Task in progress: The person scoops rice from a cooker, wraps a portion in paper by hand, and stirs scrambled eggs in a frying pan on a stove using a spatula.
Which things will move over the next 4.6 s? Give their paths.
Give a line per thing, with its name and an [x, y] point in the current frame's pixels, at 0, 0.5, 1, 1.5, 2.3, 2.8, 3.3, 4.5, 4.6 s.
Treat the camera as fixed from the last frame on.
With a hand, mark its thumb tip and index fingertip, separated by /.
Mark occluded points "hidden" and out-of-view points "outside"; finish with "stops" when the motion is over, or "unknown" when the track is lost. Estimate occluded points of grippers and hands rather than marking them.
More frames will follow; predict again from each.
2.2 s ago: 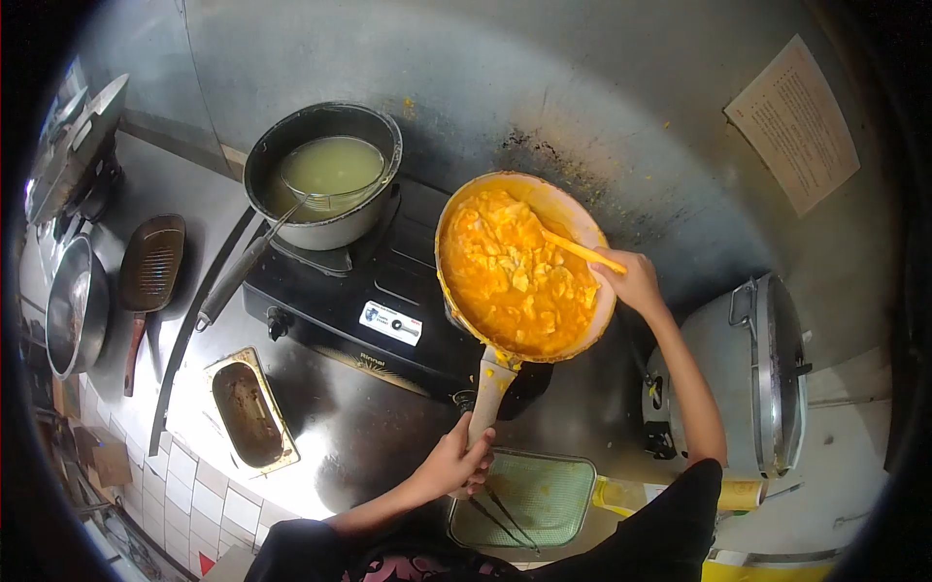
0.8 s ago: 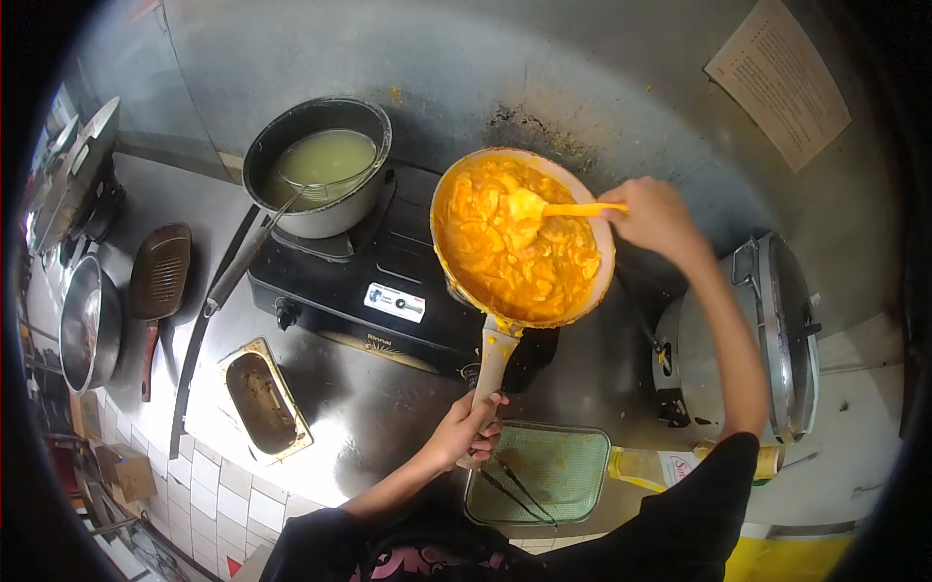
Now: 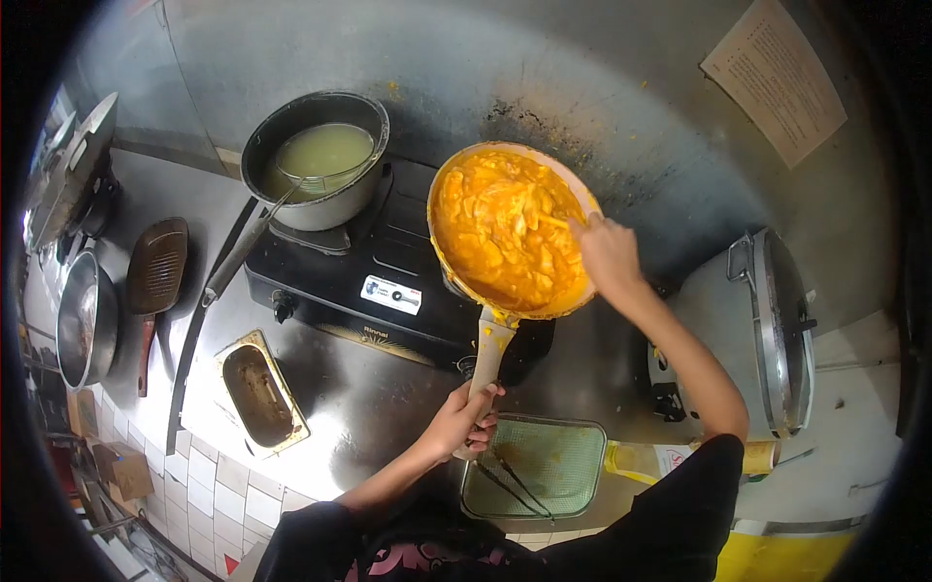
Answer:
orange spatula: [550, 221] [586, 181] [546, 217] [530, 174] [549, 260] [510, 207] [595, 285] [592, 250] [609, 264]
right hand: [585, 239]/[581, 229] [638, 179]/[631, 175] [594, 184]/[592, 183] [567, 153]/[562, 145] [594, 223]/[585, 214] [551, 228]/[555, 233] [626, 264]/[616, 252] [632, 220]/[635, 222] [641, 222]/[646, 224]

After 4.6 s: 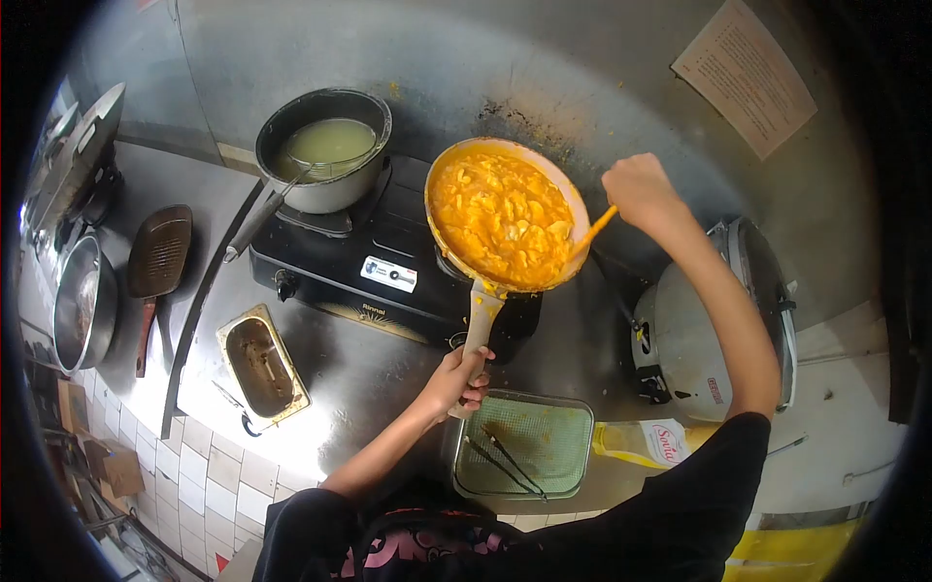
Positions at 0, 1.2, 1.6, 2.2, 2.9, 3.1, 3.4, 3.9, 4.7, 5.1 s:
orange spatula: [587, 237] [517, 171] [546, 168] [536, 168] [488, 173] [483, 182] [508, 182] [495, 162] [486, 183] [484, 190]
right hand: [613, 199]/[618, 202] [552, 180]/[547, 166] [592, 180]/[588, 168] [572, 197]/[574, 186] [539, 178]/[535, 166] [543, 172]/[534, 161] [563, 165]/[551, 157] [542, 161]/[532, 151] [533, 167]/[522, 160] [527, 163]/[516, 158]

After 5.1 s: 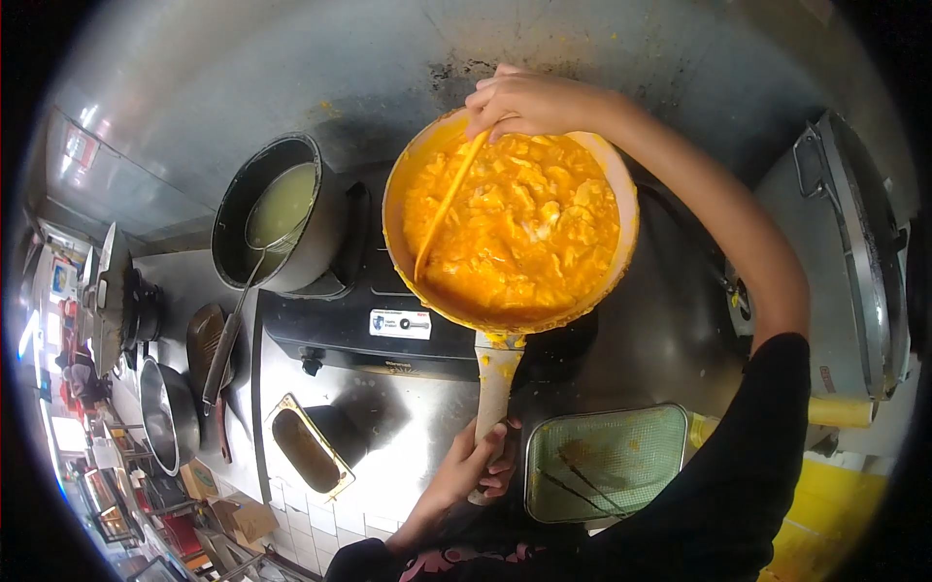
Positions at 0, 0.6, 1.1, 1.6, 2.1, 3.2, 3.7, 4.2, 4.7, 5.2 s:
orange spatula: [447, 202] [466, 219] [550, 223] [508, 284] [546, 299] [537, 319] [501, 196] [583, 288] [511, 158] [561, 264]
cream frying pan with eggs: [511, 220] [510, 221] [507, 217] [496, 219] [501, 219] [494, 222] stops
right hand: [494, 136]/[476, 135] [494, 137]/[476, 142] [647, 135]/[631, 129] [592, 249]/[584, 235] [606, 238]/[604, 235] [599, 281]/[601, 269] [565, 206]/[576, 197] [650, 240]/[643, 231] [594, 150]/[598, 145] [616, 248]/[622, 247]

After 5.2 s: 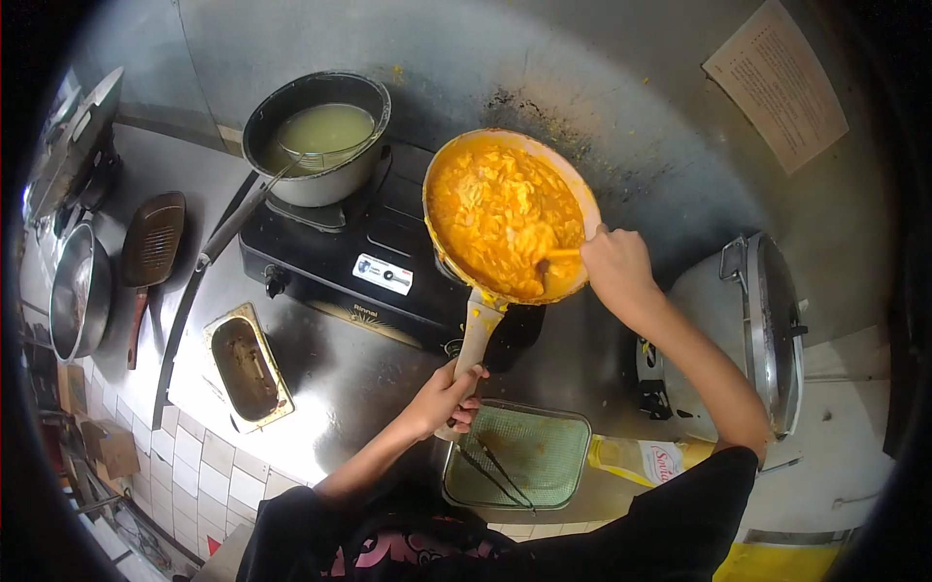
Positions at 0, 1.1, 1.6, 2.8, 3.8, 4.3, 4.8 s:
orange spatula: [558, 258] [604, 229] [565, 184] [593, 280] [483, 235] [596, 237] [599, 295]
left hand: [479, 369]/[485, 378] [480, 369]/[486, 377] [480, 369]/[485, 377] [450, 357]/[478, 363] [468, 397]/[479, 395] [451, 362]/[467, 370] [452, 363]/[447, 370]
right hand: [598, 257]/[602, 258] [644, 218]/[643, 216] [598, 195]/[603, 188] [637, 323]/[640, 307] [528, 268]/[530, 253] [631, 275]/[636, 261] [633, 321]/[630, 305]

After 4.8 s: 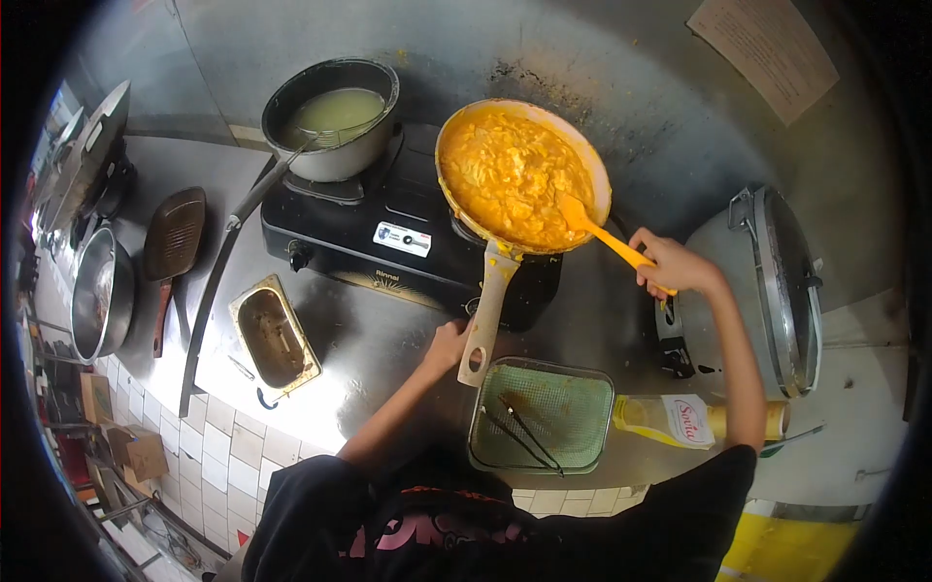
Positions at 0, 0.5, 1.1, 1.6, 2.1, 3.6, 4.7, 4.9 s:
orange spatula: [609, 240] [598, 226] [554, 175] [564, 208] [551, 207] [589, 210] [515, 191] [529, 166]
metal tongs: [524, 439] [524, 439] [524, 439] [517, 427] [361, 432] [259, 340] stops
left hand: [474, 323]/[469, 332] [498, 310]/[506, 330] [510, 375]/[522, 386] [551, 468]/[561, 462] [345, 495]/[304, 463] [497, 313]/[507, 324] stops
right hand: [644, 262]/[639, 248] [629, 220]/[611, 212] [590, 179]/[592, 189] [596, 212]/[602, 222] [591, 210]/[595, 225] [638, 182]/[639, 184] [552, 178]/[556, 173] [574, 143]/[577, 133]

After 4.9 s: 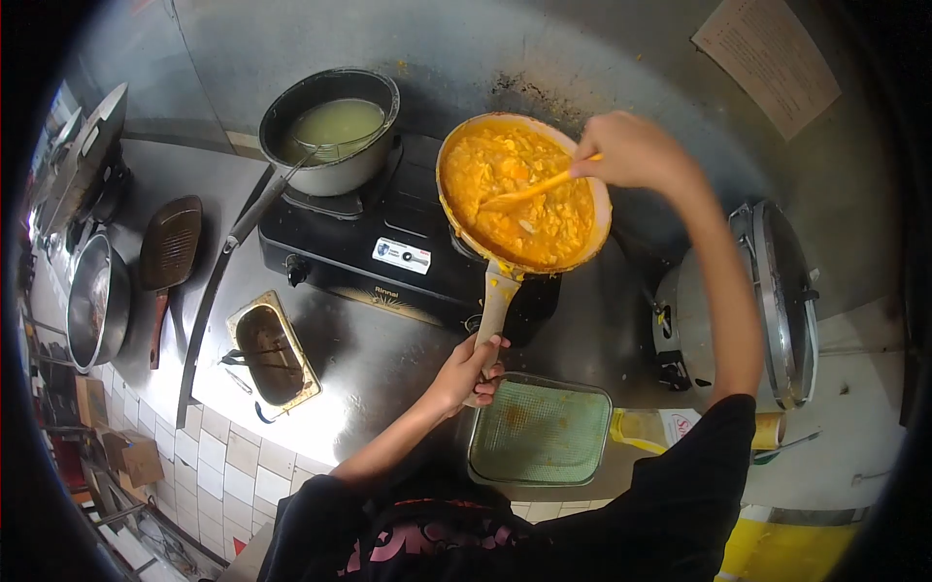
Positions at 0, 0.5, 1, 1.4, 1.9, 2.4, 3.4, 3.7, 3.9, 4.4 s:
orange spatula: [534, 189] [500, 221] [588, 167] [543, 186] [559, 180] [599, 212] [600, 229] [570, 216] [580, 186] [591, 224]
right hand: [580, 167]/[583, 156] [525, 240]/[527, 240] [624, 166]/[629, 175] [585, 182]/[593, 174] [605, 173]/[602, 164] [647, 207]/[645, 198] [633, 195]/[643, 195] [583, 200]/[587, 196] [621, 169]/[626, 167] [621, 219]/[623, 218]

